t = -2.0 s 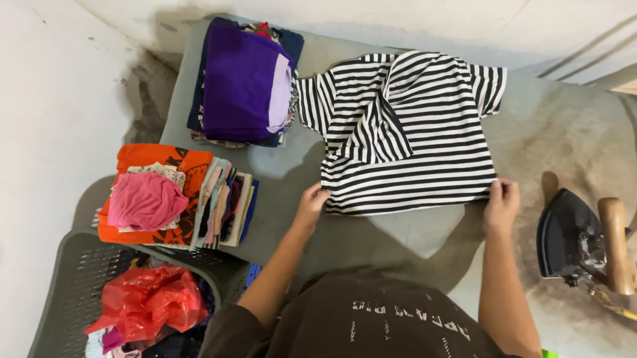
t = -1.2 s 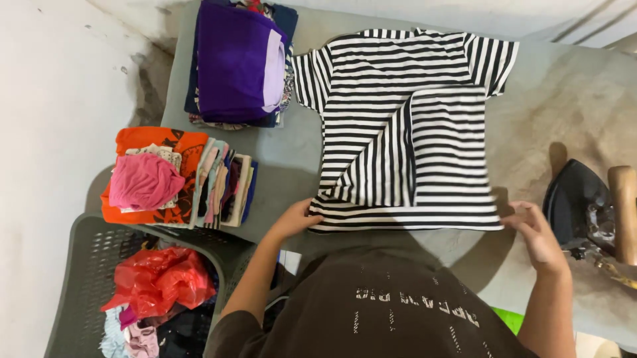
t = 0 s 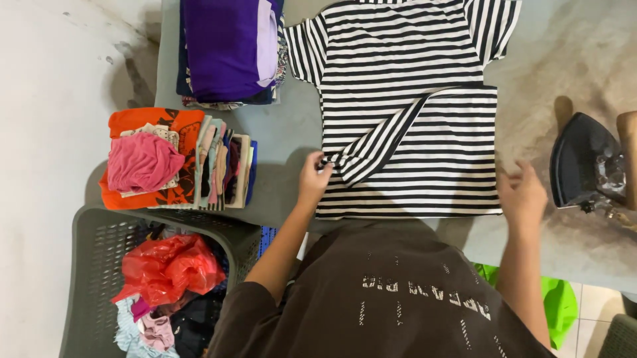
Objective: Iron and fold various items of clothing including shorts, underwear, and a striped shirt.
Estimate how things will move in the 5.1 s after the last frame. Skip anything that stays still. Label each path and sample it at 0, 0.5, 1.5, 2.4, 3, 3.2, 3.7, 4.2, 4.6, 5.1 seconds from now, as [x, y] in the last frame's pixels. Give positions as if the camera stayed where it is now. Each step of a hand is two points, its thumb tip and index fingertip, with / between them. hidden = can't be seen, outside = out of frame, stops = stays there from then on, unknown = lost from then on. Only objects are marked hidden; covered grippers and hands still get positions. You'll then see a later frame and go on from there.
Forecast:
black-and-white striped shirt: [408, 109] [399, 105] [410, 113] [406, 115] [403, 120] [394, 120] [376, 114] [382, 110] [379, 108] [383, 111]
left hand: [325, 158]/[325, 154] [344, 149]/[348, 143] [321, 208]/[310, 191] [405, 142]/[400, 120] [503, 69]/[502, 55] [472, 54]/[470, 49] [406, 44]/[406, 44] [393, 52]/[387, 45] [394, 97]/[387, 71] [357, 143]/[353, 121]
right hand: [497, 178]/[512, 162] [407, 102]/[401, 96] [497, 226]/[503, 221] [480, 202]/[507, 180] [471, 212]/[487, 209] [449, 209]/[457, 196] [399, 201]/[397, 187] [400, 200]/[397, 185] [398, 192]/[403, 160] [376, 194]/[377, 166]

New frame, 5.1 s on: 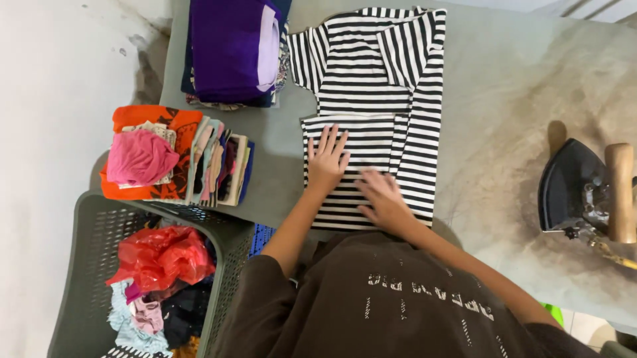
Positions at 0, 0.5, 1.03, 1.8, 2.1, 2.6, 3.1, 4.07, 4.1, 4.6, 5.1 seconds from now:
black-and-white striped shirt: [373, 121] [380, 123] [392, 116] [396, 130] [402, 121] [404, 117] [400, 121] [400, 104] [400, 104] [403, 116] [400, 116]
left hand: [347, 152]/[343, 129] [325, 115]/[321, 113] [326, 63]/[306, 65] [380, 73]/[395, 51] [393, 40]/[382, 19] [400, 76]/[394, 60] [401, 79]/[400, 68] [381, 32]/[368, 6] [380, 30]/[368, 4] [357, 12]/[350, 18] [354, 80]/[340, 58]
right hand: [361, 204]/[364, 176] [341, 217]/[330, 195] [317, 219]/[329, 215] [368, 222]/[366, 213] [387, 216]/[386, 209] [396, 211]/[398, 207] [394, 216]/[394, 212] [428, 79]/[434, 63] [429, 69]/[437, 52] [456, 15]/[460, 19] [452, 76]/[468, 52]

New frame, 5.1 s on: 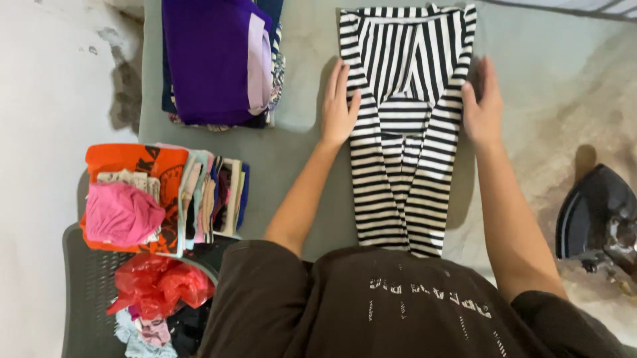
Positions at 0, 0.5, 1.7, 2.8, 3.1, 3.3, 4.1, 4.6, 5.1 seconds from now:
black-and-white striped shirt: [404, 129] [403, 156] [408, 218] [395, 207] [397, 197] [398, 200] [449, 237] [411, 205] [408, 209]
left hand: [354, 88]/[339, 63] [377, 239]/[383, 217] [372, 223]/[378, 225] [359, 226]/[344, 205] [345, 226]/[344, 209] [361, 231]/[377, 236] [374, 236]/[367, 199] [358, 242]/[348, 232] [358, 246]/[351, 235]
right hand: [464, 86]/[484, 59] [429, 240]/[433, 215] [461, 245]/[450, 232] [377, 243]/[384, 214] [374, 247]/[366, 219] [400, 217]/[395, 201] [534, 276]/[516, 239] [453, 253]/[454, 247] [435, 261]/[447, 245]

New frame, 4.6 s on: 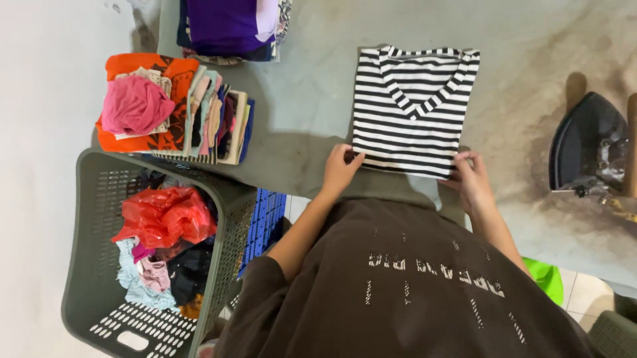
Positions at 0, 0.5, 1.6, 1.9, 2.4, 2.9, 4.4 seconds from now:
black-and-white striped shirt: [413, 112] [409, 112] [424, 121] [409, 154] [411, 149] [414, 118] [413, 135]
left hand: [361, 157]/[351, 149] [361, 158]/[354, 150] [377, 151]/[367, 119] [366, 183]/[362, 165] [366, 100]/[367, 92] [381, 88]/[373, 70] [406, 134]/[413, 128]
right hand: [458, 160]/[459, 156] [438, 161]/[451, 148] [478, 160]/[472, 139] [457, 201]/[447, 197] [462, 109]/[461, 102] [451, 93]/[462, 86] [419, 120]/[428, 92]

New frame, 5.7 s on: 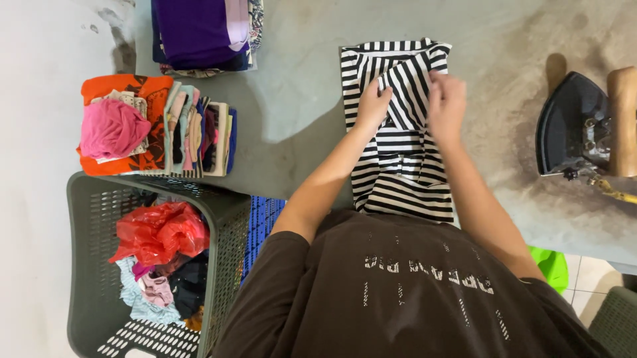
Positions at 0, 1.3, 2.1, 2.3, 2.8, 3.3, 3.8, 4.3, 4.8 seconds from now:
black-and-white striped shirt: [397, 129] [396, 136] [401, 129] [401, 130] [397, 123] [397, 122] [401, 120] [399, 118] [394, 112]
left hand: [393, 87]/[396, 86] [379, 96]/[381, 75] [388, 191]/[374, 191] [390, 192]/[380, 188] [380, 141]/[389, 125] [362, 106]/[368, 96] [366, 95]/[365, 87] [366, 91]/[360, 73] [367, 108]/[362, 82]
right hand: [435, 86]/[432, 74] [413, 92]/[425, 63] [417, 192]/[420, 177] [424, 200]/[428, 187] [439, 144]/[432, 135] [429, 99]/[438, 103] [434, 84]/[439, 73] [434, 86]/[432, 62] [371, 137]/[381, 102]

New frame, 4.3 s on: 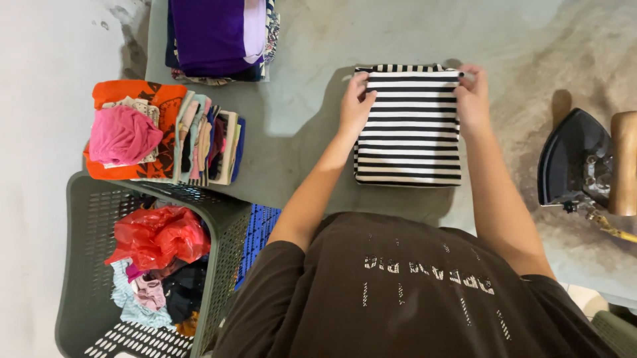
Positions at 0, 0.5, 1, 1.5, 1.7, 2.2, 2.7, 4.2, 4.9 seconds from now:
black-and-white striped shirt: [408, 125] [406, 120] [404, 119] [434, 106] [436, 83] [397, 105] [400, 120] stops
black iron with wooden handle: [583, 160] [583, 160] [583, 160] [583, 160] [583, 160] [583, 160] [583, 160] hidden [436, 109]
left hand: [377, 95]/[372, 77] [378, 113]/[376, 86] [344, 154]/[351, 158] [373, 128]/[382, 110] [373, 90]/[370, 63] [347, 155]/[338, 137] [353, 163]/[345, 166] [390, 144]/[390, 117] [387, 136]/[385, 111]
right hand: [447, 96]/[446, 71] [381, 143]/[393, 109] [371, 153]/[377, 137] [516, 96]/[484, 75] [522, 74]/[504, 65] [451, 159]/[448, 151] [445, 163]/[453, 172] unknown

